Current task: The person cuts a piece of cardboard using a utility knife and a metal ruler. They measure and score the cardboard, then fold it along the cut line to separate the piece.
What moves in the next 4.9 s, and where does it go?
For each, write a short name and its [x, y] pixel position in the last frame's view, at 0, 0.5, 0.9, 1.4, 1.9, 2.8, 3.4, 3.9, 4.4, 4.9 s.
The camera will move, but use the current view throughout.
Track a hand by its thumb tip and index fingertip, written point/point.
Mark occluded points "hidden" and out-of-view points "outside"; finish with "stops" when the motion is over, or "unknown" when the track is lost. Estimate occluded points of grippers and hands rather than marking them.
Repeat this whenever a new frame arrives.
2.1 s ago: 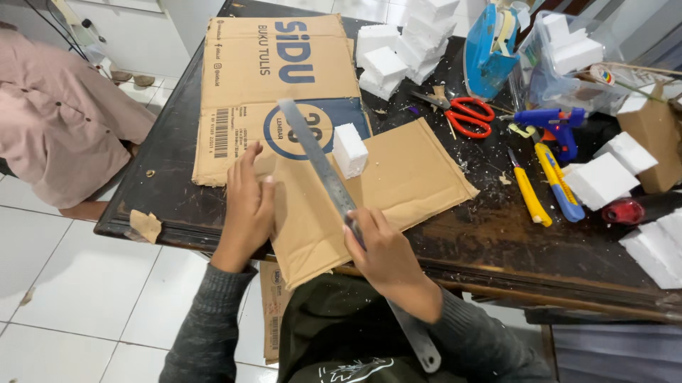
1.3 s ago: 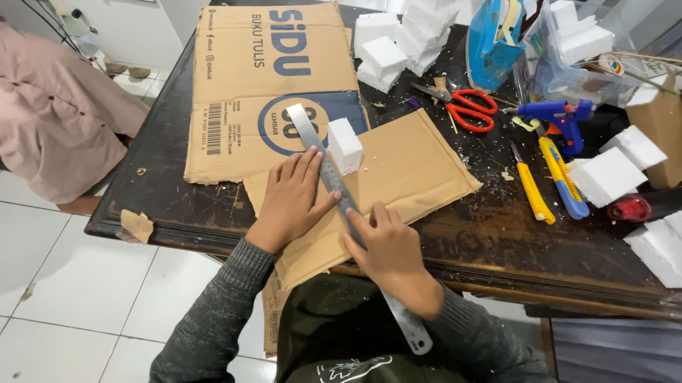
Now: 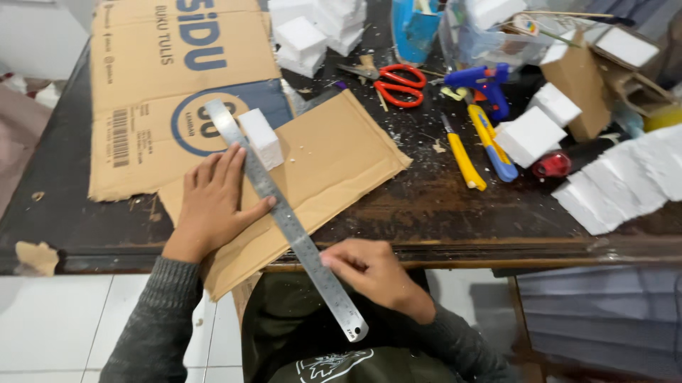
yellow utility knife: [464, 156] [443, 150] [272, 184] [270, 178] [267, 176] [269, 174] [285, 195] [297, 212] [322, 244] [341, 272]
right hand: [326, 260]/[320, 258] [449, 162]/[451, 142] [281, 203]/[273, 179] [274, 193]/[270, 172] [275, 196]/[266, 168] [273, 199]/[267, 165] [299, 217]/[288, 193] [307, 229]/[298, 207] [335, 274]/[326, 241] [358, 307]/[345, 267]

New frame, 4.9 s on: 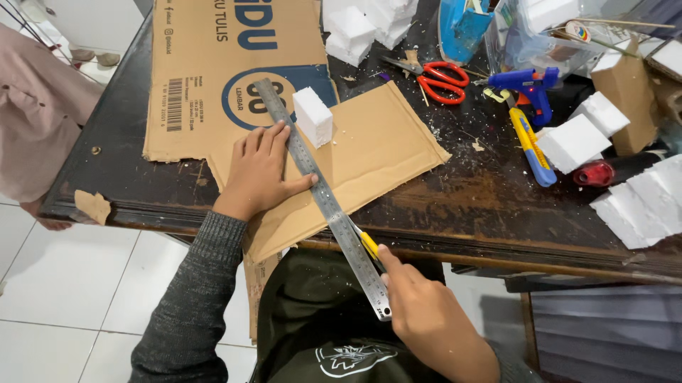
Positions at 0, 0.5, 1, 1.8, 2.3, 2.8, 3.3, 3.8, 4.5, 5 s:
metal ruler: [322, 196] [392, 198] [392, 198] [392, 198] [392, 198] [392, 198] [398, 197] [396, 196] stops
plain brown cardboard piece: [323, 166] [326, 168] [331, 168] [397, 168] [407, 166] [412, 162] stops
yellow utility knife: [376, 253] [386, 168] [410, 164] [465, 165] [469, 172] [446, 81] [447, 130] stops
small white foam block: [312, 116] [312, 116] [312, 116] [312, 116] [312, 116] [425, 74] [419, 84] stops
left hand: [314, 177]/[287, 128] [264, 146]/[251, 112] [228, 171]/[234, 151] [311, 163]/[327, 139] [347, 137]/[350, 131] [389, 160]/[370, 114] [414, 191]/[373, 126] stops
right hand: [391, 288]/[380, 249] [387, 199]/[392, 210] [412, 177]/[400, 179] [470, 178]/[458, 187] [479, 193]/[462, 188] [455, 88]/[442, 104] [454, 142]/[441, 151] [455, 145]/[441, 152] stops

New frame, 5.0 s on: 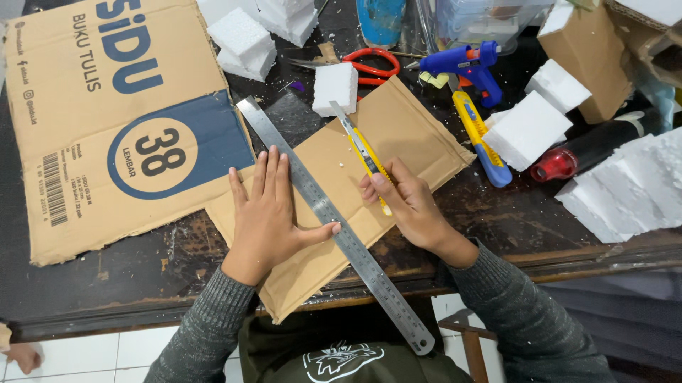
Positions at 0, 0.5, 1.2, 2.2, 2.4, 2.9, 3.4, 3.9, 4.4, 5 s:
yellow utility knife: [365, 159] [340, 174] [319, 179] [335, 207] [344, 224] [380, 262] [403, 292] [355, 206] [317, 185] [329, 201]
right hand: [376, 175]/[365, 183] [351, 196]/[342, 162] [326, 200]/[314, 171] [345, 225]/[331, 209] [353, 243]/[335, 219] [389, 285]/[375, 254] [414, 321]/[399, 285] [363, 226]/[348, 200] [320, 193]/[310, 177] [337, 221]/[326, 207]

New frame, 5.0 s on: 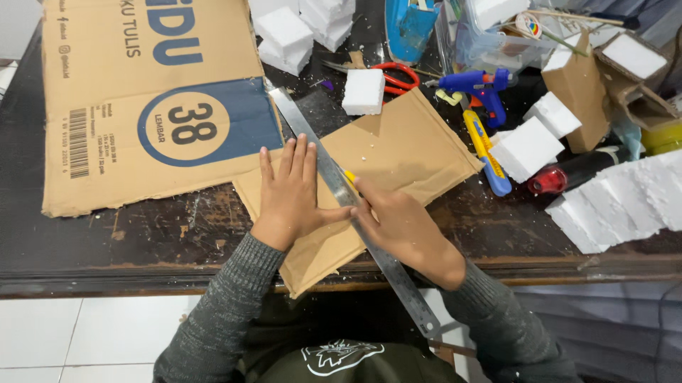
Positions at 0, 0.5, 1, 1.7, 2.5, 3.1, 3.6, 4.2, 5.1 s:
metal ruler: [355, 212] [353, 211] [353, 212] [354, 212] [356, 213] [354, 210] [354, 211] [346, 221] [356, 174]
plain brown cardboard piece: [355, 185] [355, 185] [355, 186] [356, 186] [356, 186] [356, 187] [356, 186] [340, 195] [350, 196]
yellow utility knife: [358, 187] [409, 258] [422, 278] [352, 173] [347, 172] [395, 242] [428, 289] [467, 148] [457, 143]
left hand: [360, 213]/[313, 146] [358, 213]/[311, 142] [358, 213]/[311, 141] [357, 215]/[313, 146] [353, 213]/[312, 147] [360, 213]/[312, 141] [358, 213]/[311, 142] [349, 230]/[306, 151] [330, 201]/[293, 169]
right hand: [364, 205]/[353, 193] [413, 280]/[400, 252] [428, 304]/[413, 268] [352, 183]/[345, 168] [352, 187]/[345, 179] [400, 261]/[387, 234] [430, 310]/[419, 276] [462, 155]/[463, 140] [433, 236]/[410, 215]

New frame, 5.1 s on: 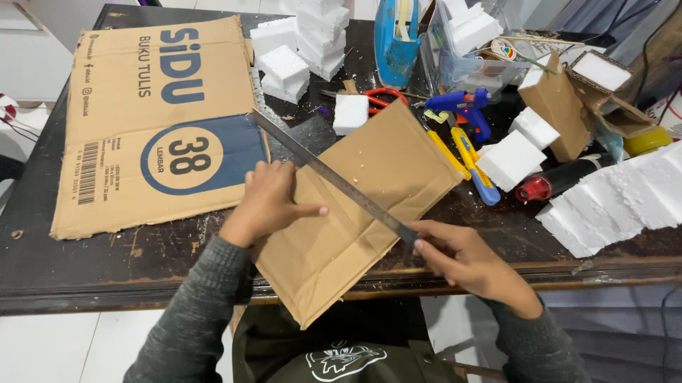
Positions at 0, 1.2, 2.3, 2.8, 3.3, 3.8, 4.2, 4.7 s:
metal ruler: [350, 189] [363, 161] stops
plain brown cardboard piece: [346, 211] [248, 231] [297, 198] [305, 206] [311, 204] [289, 219] [298, 179] [327, 182]
yellow utility knife: [448, 153] [448, 153] [448, 153] [448, 153] [448, 153] [448, 153] [435, 152] [303, 192]
left hand: [327, 216]/[294, 188] [207, 221]/[186, 229] [254, 181]/[246, 185] [268, 178]/[269, 179] [270, 164]/[266, 176] [238, 184]/[250, 158] [232, 172]/[250, 139] [273, 197]/[277, 158]
right hand: [423, 243]/[401, 225] [422, 145]/[406, 143] [378, 132]/[394, 156] [300, 158]/[282, 134] [266, 140]/[284, 158] [388, 147]/[395, 136] [442, 165]/[445, 149] [335, 208]/[330, 191]

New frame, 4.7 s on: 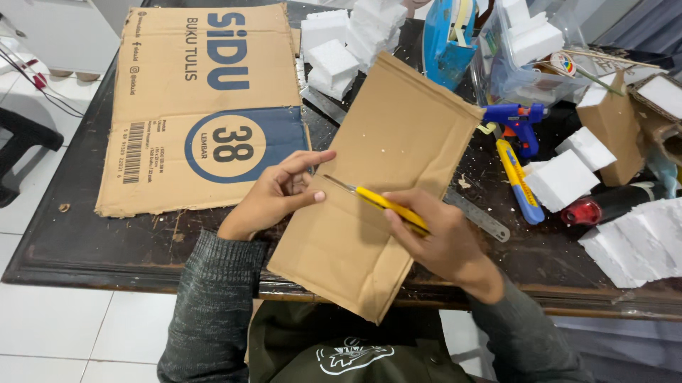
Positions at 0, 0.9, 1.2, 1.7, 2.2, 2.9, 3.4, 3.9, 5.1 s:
plain brown cardboard piece: [375, 186] [369, 208] [372, 208] [371, 214] [378, 222] stops
yellow utility knife: [382, 203] [357, 204] [350, 206] [347, 207] [360, 206] [391, 229] [431, 259] [467, 284] [438, 241]
left hand: [320, 196]/[326, 156] [325, 209]/[332, 167] [321, 205]/[326, 168] [316, 202]/[332, 169] [345, 219]/[324, 195] [344, 217]/[322, 196] [342, 218]/[323, 193] [345, 218]/[324, 193] [355, 215]/[320, 191]
right hand: [386, 215]/[382, 197] [377, 219]/[372, 213] [367, 216]/[364, 217] [354, 218]/[356, 217] [362, 219]/[359, 211] [392, 243]/[373, 222] [430, 277]/[416, 257] [463, 299]/[452, 284] [398, 230]/[393, 214]

